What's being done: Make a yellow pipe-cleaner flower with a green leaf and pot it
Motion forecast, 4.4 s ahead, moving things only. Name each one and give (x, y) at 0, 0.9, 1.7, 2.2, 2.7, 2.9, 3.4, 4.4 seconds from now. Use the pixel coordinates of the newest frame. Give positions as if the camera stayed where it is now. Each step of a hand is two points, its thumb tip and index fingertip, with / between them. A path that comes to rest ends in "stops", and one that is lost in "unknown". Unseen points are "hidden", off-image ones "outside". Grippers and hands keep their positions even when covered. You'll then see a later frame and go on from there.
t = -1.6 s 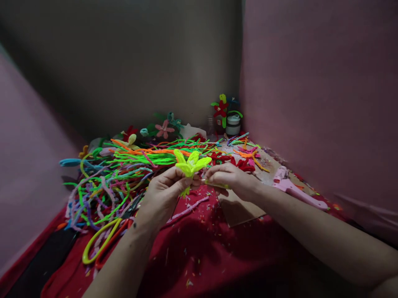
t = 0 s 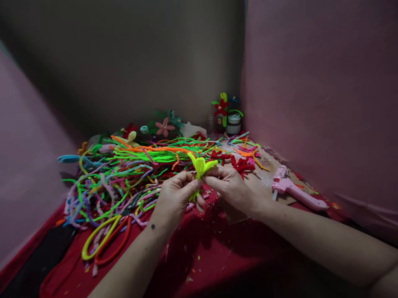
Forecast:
left hand: (206, 179)/(200, 187) (203, 177)/(202, 185) (201, 181)/(196, 177) (201, 186)/(200, 173) (201, 185)/(204, 178) (199, 185)/(202, 179) (200, 181)/(198, 182) (202, 184)/(201, 177)
right hand: (204, 178)/(198, 186) (204, 178)/(201, 173) (206, 177)/(198, 174) (208, 176)/(204, 172) (209, 177)/(204, 171) (208, 177)/(201, 171) (207, 179)/(200, 182) (207, 173)/(201, 173)

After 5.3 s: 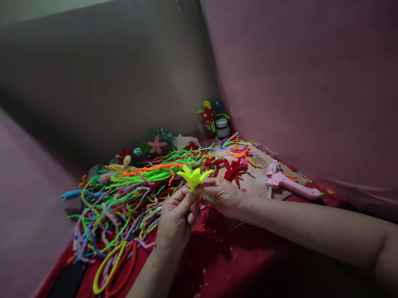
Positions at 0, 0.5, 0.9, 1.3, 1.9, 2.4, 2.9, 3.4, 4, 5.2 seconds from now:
left hand: (195, 192)/(194, 199) (199, 198)/(197, 203) (195, 193)/(196, 203) (199, 197)/(197, 199) (193, 193)/(194, 202) (192, 192)/(187, 191) (182, 189)/(177, 190) (194, 192)/(186, 174) (192, 195)/(197, 188) (197, 192)/(193, 189)
right hand: (195, 192)/(193, 190) (195, 188)/(194, 190) (194, 192)/(191, 190) (194, 188)/(190, 184) (191, 191)/(186, 190) (194, 188)/(190, 186) (192, 194)/(185, 192) (192, 184)/(187, 179) (188, 191)/(187, 187) (192, 187)/(192, 183)

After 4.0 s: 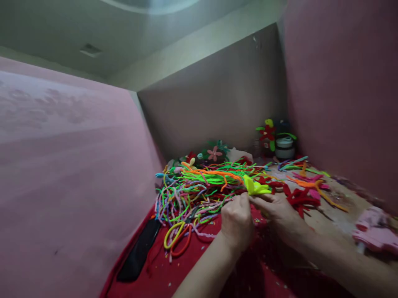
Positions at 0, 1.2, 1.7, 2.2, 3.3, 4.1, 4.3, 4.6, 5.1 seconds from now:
yellow pipe-cleaner flower: (255, 188) (249, 185) (251, 185) (251, 186) (240, 181) (237, 181) (238, 183) (251, 192) (258, 195)
roll of clear tape: hidden (262, 212) (261, 210) (263, 211) (247, 200) (245, 203) (247, 206) (257, 215) (278, 229)
pink hot glue gun: (381, 238) (381, 238) (381, 238) (381, 238) (381, 238) (381, 228) (374, 219) stops
left hand: (243, 204)/(249, 200) (249, 203)/(246, 199) (248, 199)/(249, 206) (249, 204)/(250, 203) (241, 193)/(238, 204) (239, 193)/(236, 205) (238, 195)/(234, 208) (248, 201)/(244, 217) (252, 208)/(252, 219)
right hand: (244, 198)/(243, 196) (248, 197)/(247, 193) (248, 197)/(247, 194) (249, 197)/(247, 193) (248, 210)/(238, 195) (388, 232)/(360, 212) (376, 225)/(355, 209) (269, 222)/(261, 200) (256, 211)/(254, 206)

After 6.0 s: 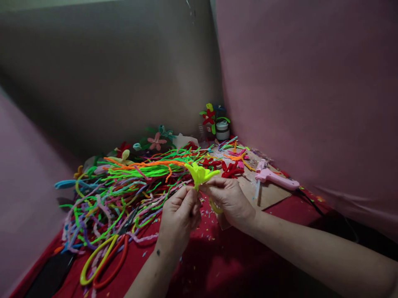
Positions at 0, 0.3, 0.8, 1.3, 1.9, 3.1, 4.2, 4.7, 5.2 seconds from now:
yellow pipe-cleaner flower: (200, 175) (194, 173) (190, 172) (193, 170) (193, 170) (194, 181) (197, 187) stops
roll of clear tape: (216, 205) (211, 202) (205, 197) (207, 195) (206, 193) hidden hidden hidden hidden
left hand: (198, 189)/(195, 203) (193, 189)/(195, 199) (192, 186)/(192, 198) (196, 189)/(196, 190) (191, 185)/(192, 191) (181, 185)/(180, 204) (190, 188)/(200, 173) (210, 205)/(199, 154) (215, 203)/(206, 169)
right hand: (200, 189)/(199, 185) (194, 189)/(192, 188) (189, 184)/(187, 181) (192, 182)/(188, 179) (192, 185)/(189, 180) (197, 189)/(197, 195) (196, 195)/(200, 201) (195, 196)/(203, 203) (196, 195)/(204, 203)

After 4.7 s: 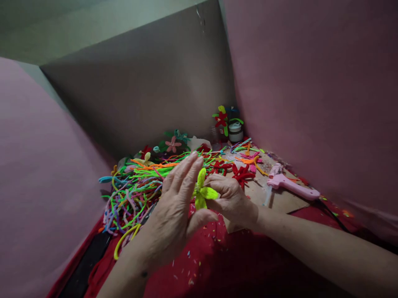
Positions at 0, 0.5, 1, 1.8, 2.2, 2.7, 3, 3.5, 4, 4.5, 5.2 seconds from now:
yellow pipe-cleaner flower: (201, 192) (201, 193) (203, 178) (208, 168) (210, 166) (200, 168) (200, 172) (203, 175) stops
roll of clear tape: hidden hidden hidden (219, 188) (219, 187) (211, 188) (211, 190) (210, 193) (214, 194) stops
left hand: (210, 209)/(200, 162) (216, 207)/(208, 175) (183, 187)/(172, 159) (185, 182)/(176, 165) (207, 182)/(208, 180) (201, 179)/(200, 189) (202, 184)/(202, 190) (204, 185)/(201, 198) (206, 185)/(205, 195) stops
right hand: (198, 199)/(206, 206) (199, 199)/(207, 206) (204, 184)/(212, 194) (205, 179)/(207, 177) (206, 174)/(209, 174) (199, 179)/(201, 175) (201, 182)/(204, 182) (201, 185)/(204, 181) (204, 186)/(207, 185) stops

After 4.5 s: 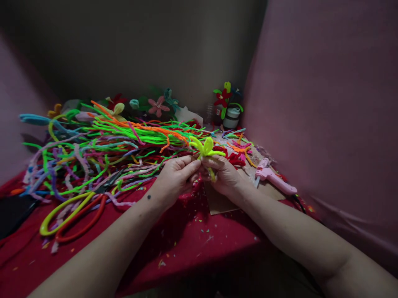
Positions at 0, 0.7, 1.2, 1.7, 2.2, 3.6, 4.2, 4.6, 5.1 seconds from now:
yellow pipe-cleaner flower: (206, 150) (205, 150) (205, 150) (205, 149) (207, 150) (202, 165) (200, 165) (203, 158) (206, 151)
left hand: (204, 161)/(195, 174) (204, 161)/(197, 172) (203, 162)/(198, 173) (201, 162)/(199, 173) (204, 167)/(197, 177) (182, 162)/(195, 153) (182, 157)/(186, 141) (188, 155)/(181, 169) (190, 152)/(194, 177)
right hand: (202, 161)/(203, 160) (201, 161)/(202, 161) (201, 162)/(202, 161) (203, 164)/(200, 160) (203, 161)/(203, 157) (204, 174)/(201, 166) (202, 174)/(202, 173) (205, 166)/(203, 170) (209, 158)/(206, 165)

